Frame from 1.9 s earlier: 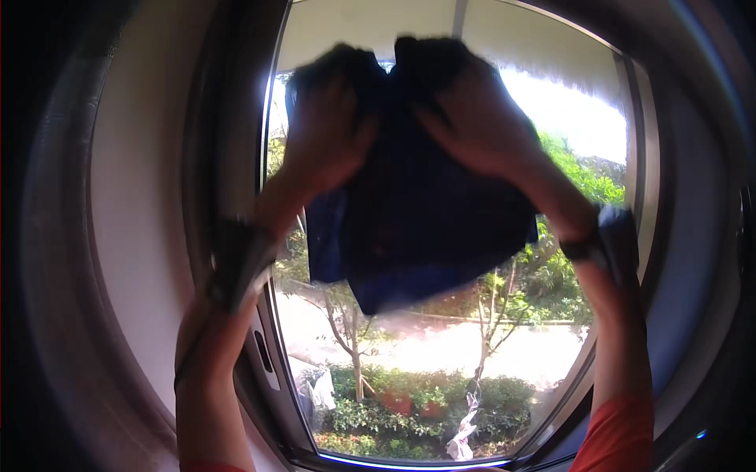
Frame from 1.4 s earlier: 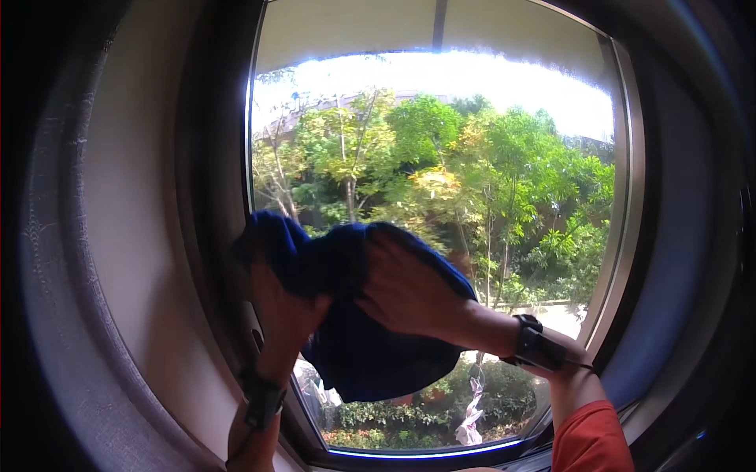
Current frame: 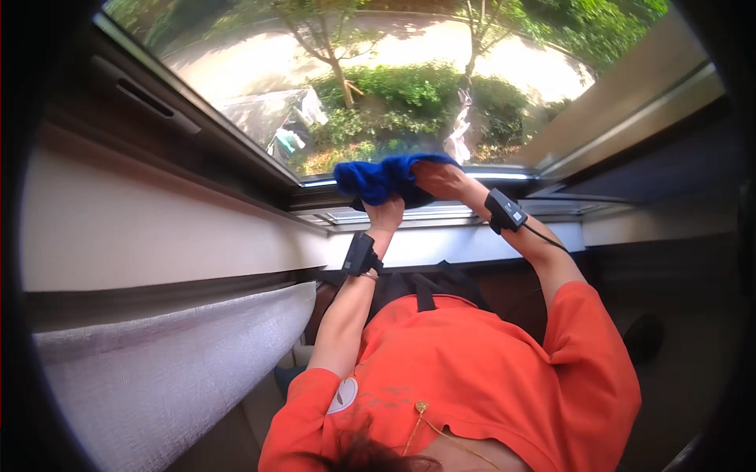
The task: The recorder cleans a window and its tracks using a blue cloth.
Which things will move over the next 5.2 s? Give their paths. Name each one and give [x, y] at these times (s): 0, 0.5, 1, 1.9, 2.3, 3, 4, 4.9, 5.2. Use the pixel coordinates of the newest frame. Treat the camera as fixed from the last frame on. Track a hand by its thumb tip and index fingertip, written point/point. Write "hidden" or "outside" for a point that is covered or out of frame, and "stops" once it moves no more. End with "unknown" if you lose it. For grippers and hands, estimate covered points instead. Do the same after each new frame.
blue cleaning cloth: [390, 177] [411, 18] [520, 80] [626, 68] [571, 127] [490, 179] [356, 204] [402, 223] [425, 222]
left hand: [393, 180]/[384, 162] [415, 8]/outside [526, 95]/[522, 48] [610, 69]/[621, 43] [567, 150]/[566, 121] [485, 194]/[497, 182] [344, 217]/[332, 195] [320, 202]/[322, 187] [366, 219]/[410, 216]
right hand: [418, 176]/[408, 169] [448, 55]/[450, 42] [496, 89]/[508, 67] [617, 57]/[617, 50] [559, 110]/[556, 108] [461, 172]/[458, 172] [335, 206]/[336, 191] [389, 191]/[373, 178] [390, 215]/[399, 181]

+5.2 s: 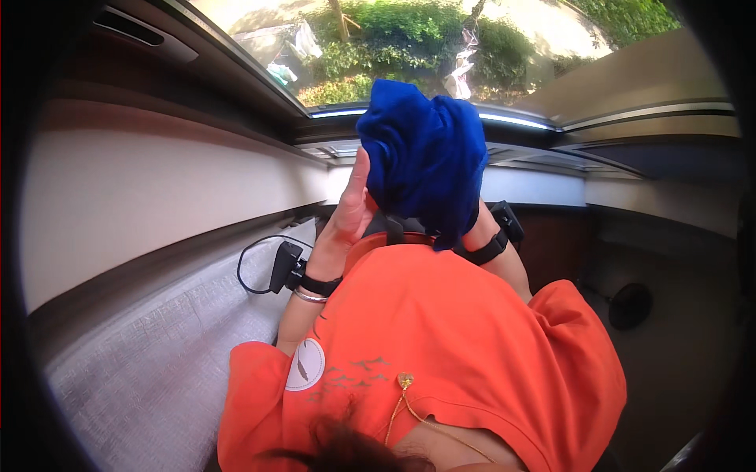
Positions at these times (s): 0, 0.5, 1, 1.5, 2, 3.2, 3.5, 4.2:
blue cleaning cloth: [423, 156] [443, 154] [430, 160] [427, 154] [385, 203] [315, 170] [305, 152] [219, 61]
left hand: [358, 150]/[407, 149] [416, 188]/[417, 176] [391, 203]/[388, 165] [380, 192]/[378, 160] [350, 176]/[361, 161] [304, 172]/[320, 158] [277, 156]/[294, 138] [204, 77]/[191, 71]
right hand: [385, 146]/[397, 110] [450, 126]/[450, 106] [472, 136]/[476, 117] [465, 156]/[474, 121] [446, 203]/[402, 191] [301, 179]/[301, 156] [322, 169]/[328, 145] [254, 82]/[260, 30]

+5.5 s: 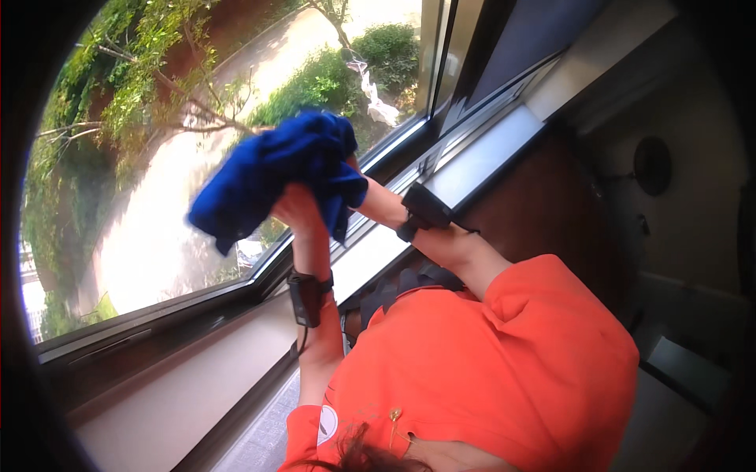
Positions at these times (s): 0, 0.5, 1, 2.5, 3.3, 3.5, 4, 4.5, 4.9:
blue cleaning cloth: [283, 171] outside [382, 152] hidden [229, 277] [247, 269] [278, 273] [354, 248] [418, 239]
right hand: [287, 171]/[281, 130] outside [392, 175]/[378, 158] unknown

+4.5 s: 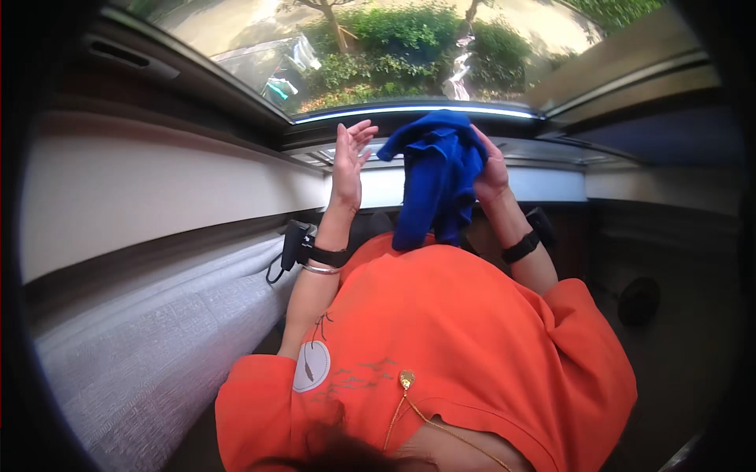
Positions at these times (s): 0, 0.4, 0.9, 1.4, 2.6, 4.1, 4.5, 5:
blue cleaning cloth: [437, 171] [493, 207] [515, 216] [537, 241] [562, 193] [511, 221] [440, 277] [443, 312]
left hand: [338, 128]/[368, 123] [460, 187]/[460, 178] [458, 187]/[461, 180] [522, 224]/[536, 235] [544, 199]/[542, 195] [501, 224]/[502, 218] [444, 286]/[434, 283] [433, 306]/[422, 307]
right hand: [474, 127]/[447, 124] [523, 182]/[499, 167] [547, 204]/[529, 197] [553, 260]/[556, 256] [585, 190]/[585, 188] [551, 274]/[548, 261] [526, 289]/[510, 284] [426, 290]/[422, 295]

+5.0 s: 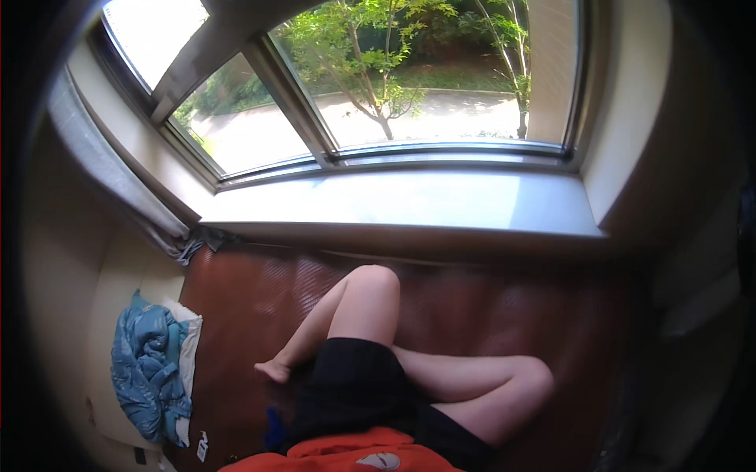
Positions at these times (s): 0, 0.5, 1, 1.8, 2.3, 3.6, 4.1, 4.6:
blue cleaning cloth: [274, 427] [236, 376] [202, 312] [263, 184] [176, 143] [219, 103] [268, 150] [273, 144]
left hand: [251, 402]/[242, 397] [171, 433]/[166, 434] [212, 321]/[216, 320] [241, 167]/[250, 180] [166, 129]/[169, 125] [233, 87]/[231, 84] [280, 144]/[272, 125] [286, 138]/[281, 124]
right hand: [243, 371]/[251, 385] [255, 378]/[253, 392] [265, 388]/[251, 384] [280, 172]/[280, 167] [314, 208]/[307, 190] [322, 215]/[319, 198] [327, 215]/[323, 200] [332, 240]/[325, 223]

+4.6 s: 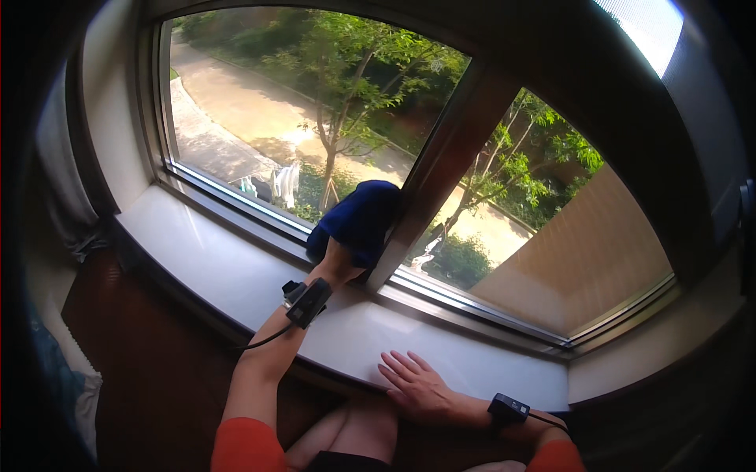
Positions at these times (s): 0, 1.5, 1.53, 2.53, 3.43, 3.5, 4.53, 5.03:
blue cleaning cloth: [358, 222] [292, 131] [261, 125] [396, 324] [466, 280] [474, 301] [434, 378] [465, 349]
left hand: [384, 230]/[390, 204] [304, 147]/[296, 115] [272, 128]/[263, 102] [376, 297]/[410, 307] [456, 238]/[456, 254] [469, 242]/[468, 256] [316, 335]/[315, 337] [488, 391]/[486, 381]
right hand: [391, 392]/[381, 365] [377, 380]/[378, 346] [377, 382]/[378, 347] [432, 356]/[450, 316] [508, 271]/[508, 261] [520, 275]/[521, 265] [507, 419]/[509, 407] [515, 364]/[502, 368]

